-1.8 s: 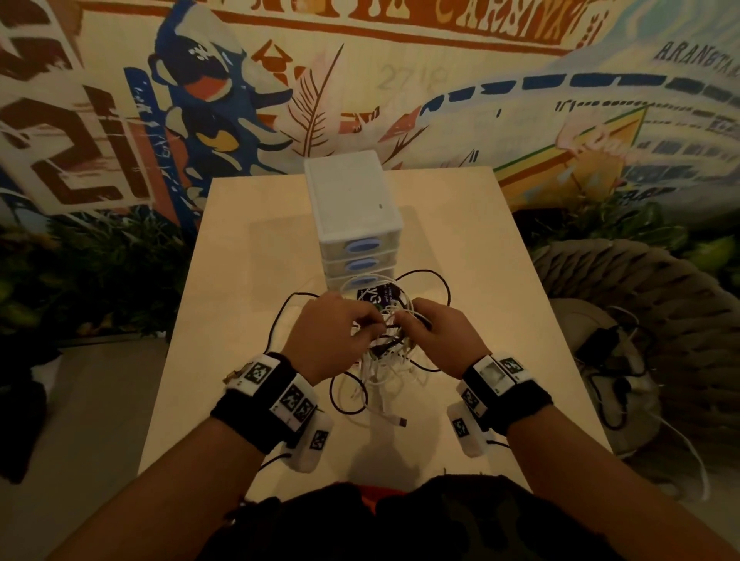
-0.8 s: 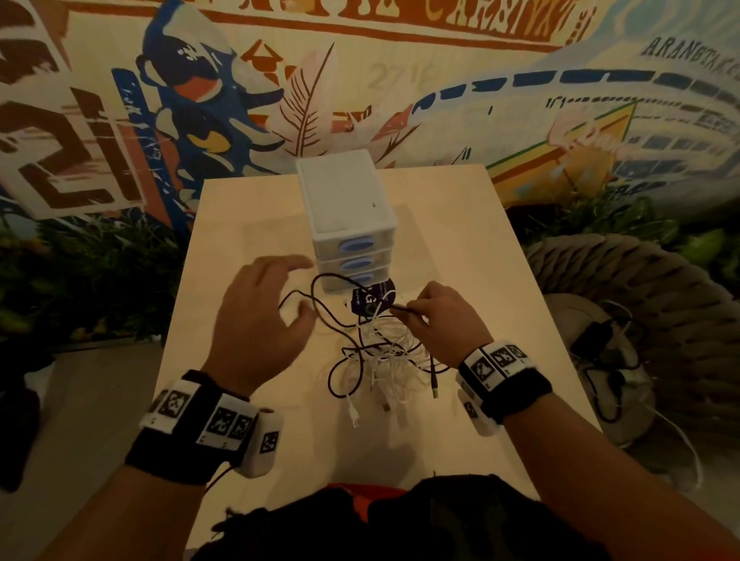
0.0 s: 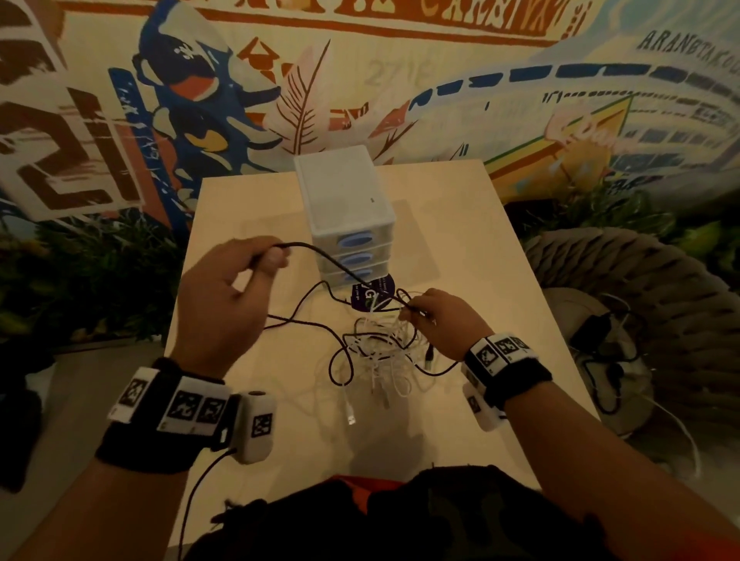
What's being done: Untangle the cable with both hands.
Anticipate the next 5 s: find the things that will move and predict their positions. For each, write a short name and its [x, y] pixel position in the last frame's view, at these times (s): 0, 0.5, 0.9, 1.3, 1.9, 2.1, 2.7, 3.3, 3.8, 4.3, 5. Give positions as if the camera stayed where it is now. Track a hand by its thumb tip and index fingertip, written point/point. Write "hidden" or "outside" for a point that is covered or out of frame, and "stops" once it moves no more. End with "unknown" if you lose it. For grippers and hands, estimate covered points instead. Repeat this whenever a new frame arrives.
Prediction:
black cable with gold plugs: [347, 301] [355, 347] [363, 339] [352, 329] [360, 338] [363, 341] [362, 317] [310, 347] [321, 348] [347, 331] [381, 311]
tangled bunch of white cables: [382, 349] [382, 373] [381, 357] [381, 350] [380, 361] [380, 357] [396, 353] [387, 364] [392, 369] [398, 353] [398, 353]
left hand: [271, 248]/[282, 250] [385, 321]/[381, 310] [350, 288]/[361, 288] [305, 291]/[301, 260] [373, 299]/[370, 304] [359, 276]/[355, 275] [321, 281]/[316, 274] [264, 212]/[284, 245] [255, 269]/[274, 292] [316, 330]/[327, 323] [327, 293]/[325, 303]
right hand: [405, 311]/[404, 316] [383, 322]/[373, 317] [400, 319]/[399, 326] [396, 308]/[395, 315] [378, 327]/[382, 325] [395, 319]/[394, 320] [431, 261]/[430, 286] [358, 361]/[359, 336] [374, 326]/[374, 325] [401, 335]/[390, 331] [423, 304]/[418, 302]

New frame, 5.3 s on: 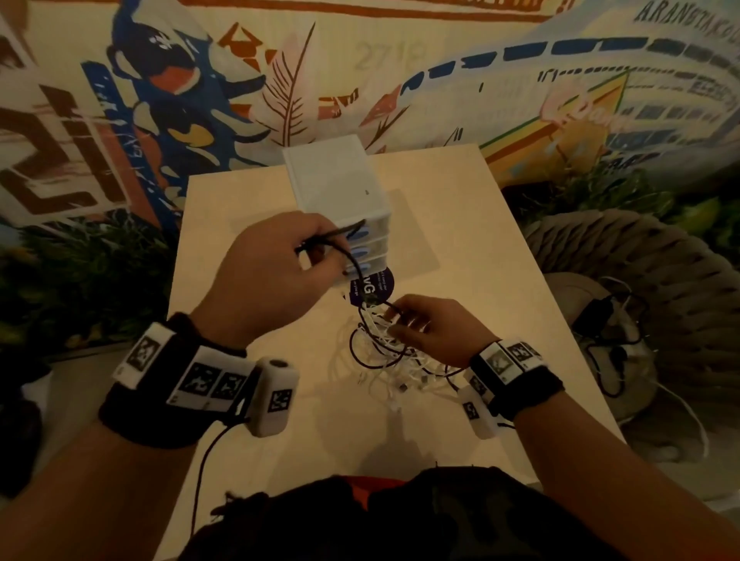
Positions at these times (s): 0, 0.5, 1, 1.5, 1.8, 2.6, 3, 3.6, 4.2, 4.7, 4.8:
black cable with gold plugs: [364, 307] [416, 323] [463, 287] [460, 288] [453, 292] [427, 323] [407, 315] [383, 303] [394, 303] [399, 287] [398, 286]
tangled bunch of white cables: [393, 353] [411, 359] [415, 344] [417, 342] [413, 338] [389, 345] [367, 358] [370, 351] [367, 361] stops
left hand: [339, 251]/[346, 251] [427, 282]/[436, 286] [362, 322]/[371, 312] [377, 357]/[373, 341] [367, 352]/[373, 343] [330, 312]/[326, 313] [322, 294]/[322, 301] [342, 311]/[342, 316] [334, 271]/[348, 297] [321, 238]/[343, 265] [306, 230]/[331, 258]
right hand: [390, 326]/[387, 316] [407, 314]/[429, 254] [502, 250]/[487, 273] [505, 249]/[497, 272] [500, 246]/[491, 267] [465, 285]/[462, 308] [444, 298]/[468, 351] [389, 248]/[386, 269] [417, 315]/[442, 301] [387, 359]/[392, 357] [399, 358]/[400, 357]

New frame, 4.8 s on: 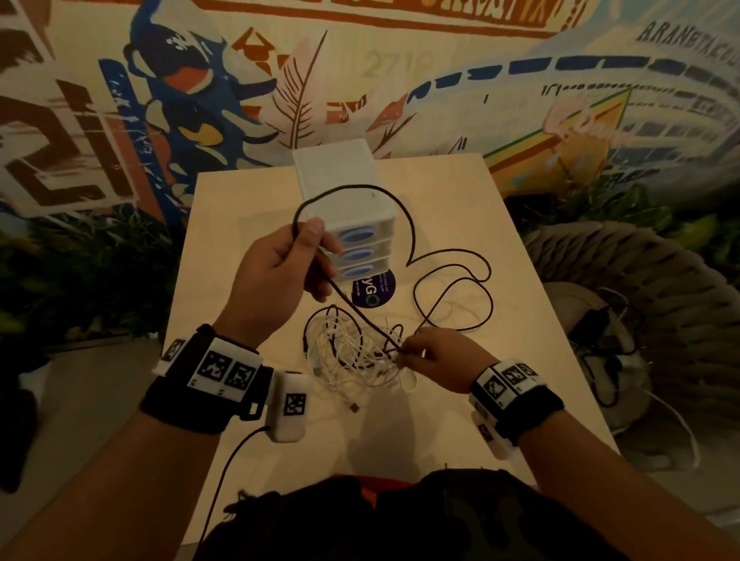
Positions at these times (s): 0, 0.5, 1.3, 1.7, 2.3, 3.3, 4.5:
black cable with gold plugs: [399, 283] [396, 296] [417, 315] [412, 313] [424, 309] [444, 279] [402, 292]
left hand: [313, 224]/[336, 252] [405, 319]/[390, 294] [335, 261]/[350, 245] [290, 200]/[290, 194] [332, 214]/[340, 211] [442, 282]/[417, 247] [355, 197]/[377, 228]
right hand: [397, 355]/[398, 355] [414, 283]/[406, 297] [446, 303]/[463, 282] [459, 330]/[467, 322] [473, 284]/[469, 298] [478, 204]/[469, 222] [419, 328]/[409, 291]

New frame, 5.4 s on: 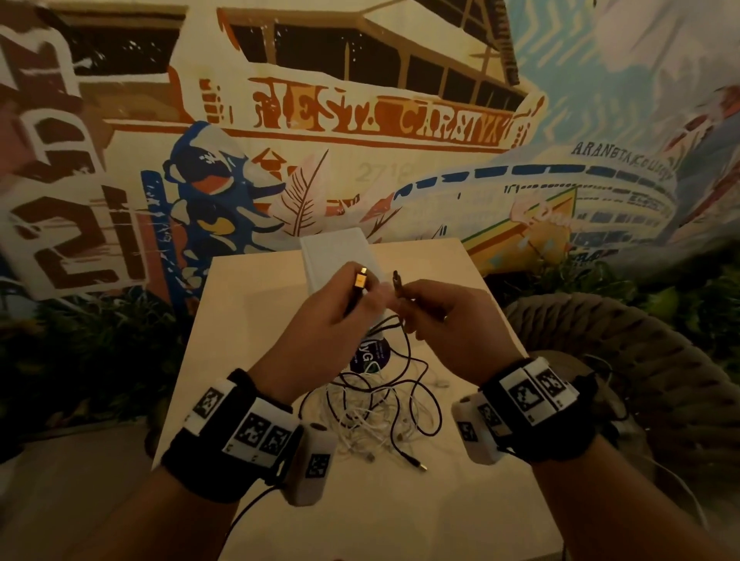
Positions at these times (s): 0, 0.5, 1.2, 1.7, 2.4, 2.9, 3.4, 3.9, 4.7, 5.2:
black cable with gold plugs: [391, 364] [384, 351] [390, 351] [406, 366] [403, 358] [378, 373] [391, 369] [372, 402] [384, 394] [376, 395]
left hand: [387, 285]/[379, 304] [356, 246]/[353, 269] [289, 243]/[276, 251] [364, 291]/[357, 314] [301, 252]/[296, 283] [383, 294]/[374, 314] [351, 272]/[365, 274] [352, 263]/[358, 296] [356, 327]/[361, 333] [342, 335]/[359, 342]
right hand: [398, 301]/[390, 302] [385, 322]/[389, 334] [442, 285]/[457, 310] [413, 301]/[425, 322] [461, 333]/[464, 322] [382, 294]/[377, 319] [420, 277]/[398, 289] [362, 337]/[355, 328] [406, 338]/[400, 354] [397, 327]/[390, 316]

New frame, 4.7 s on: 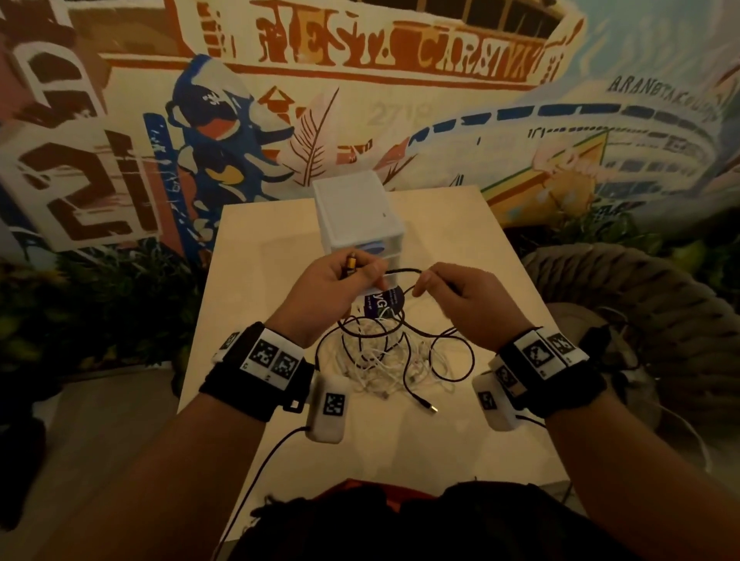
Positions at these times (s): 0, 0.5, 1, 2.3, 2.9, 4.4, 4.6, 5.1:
black cable with gold plugs: [402, 330] [394, 330] [397, 329] [432, 335] [421, 335] [416, 301] [408, 296] [394, 276]
left hand: [374, 263]/[379, 270] [360, 270]/[378, 279] [376, 281]/[386, 294] [293, 361]/[305, 373] [419, 417]/[434, 391] [409, 263]/[413, 270] [397, 254]/[403, 267] [361, 213]/[375, 221]
right hand: [425, 275]/[419, 291] [418, 261]/[410, 250] [398, 240]/[394, 224] [519, 313]/[509, 322] [477, 312]/[479, 338] [409, 277]/[392, 297] [410, 288]/[404, 311] [407, 284]/[406, 292]

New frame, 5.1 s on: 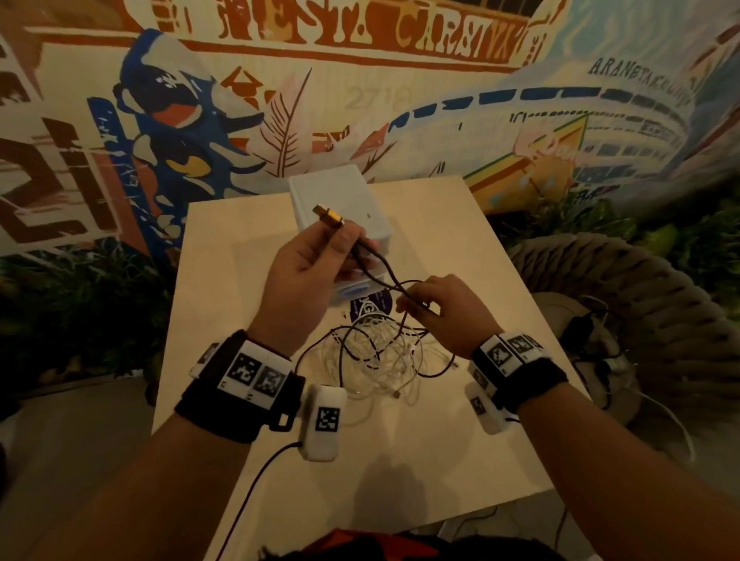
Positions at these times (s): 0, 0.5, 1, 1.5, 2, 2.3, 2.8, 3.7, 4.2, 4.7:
black cable with gold plugs: [387, 295] [390, 292] [386, 286] [395, 304] [403, 300] [405, 299] [400, 302] [419, 282] [421, 283] [430, 271]
left hand: [349, 230]/[365, 238] [339, 217]/[354, 225] [326, 194]/[342, 204] [371, 212]/[380, 221] [380, 212]/[383, 224] [384, 220]/[379, 240] [382, 218]/[384, 212] [411, 305]/[414, 300] [432, 294]/[413, 270] [413, 273]/[413, 283]
right hand: [401, 299]/[398, 305] [402, 307]/[397, 309] [400, 301]/[398, 303] [383, 284]/[374, 265] [388, 261]/[382, 250] [401, 242]/[390, 256] [401, 246]/[389, 251] [450, 190]/[433, 199] [455, 208]/[440, 214] [470, 214]/[449, 218]

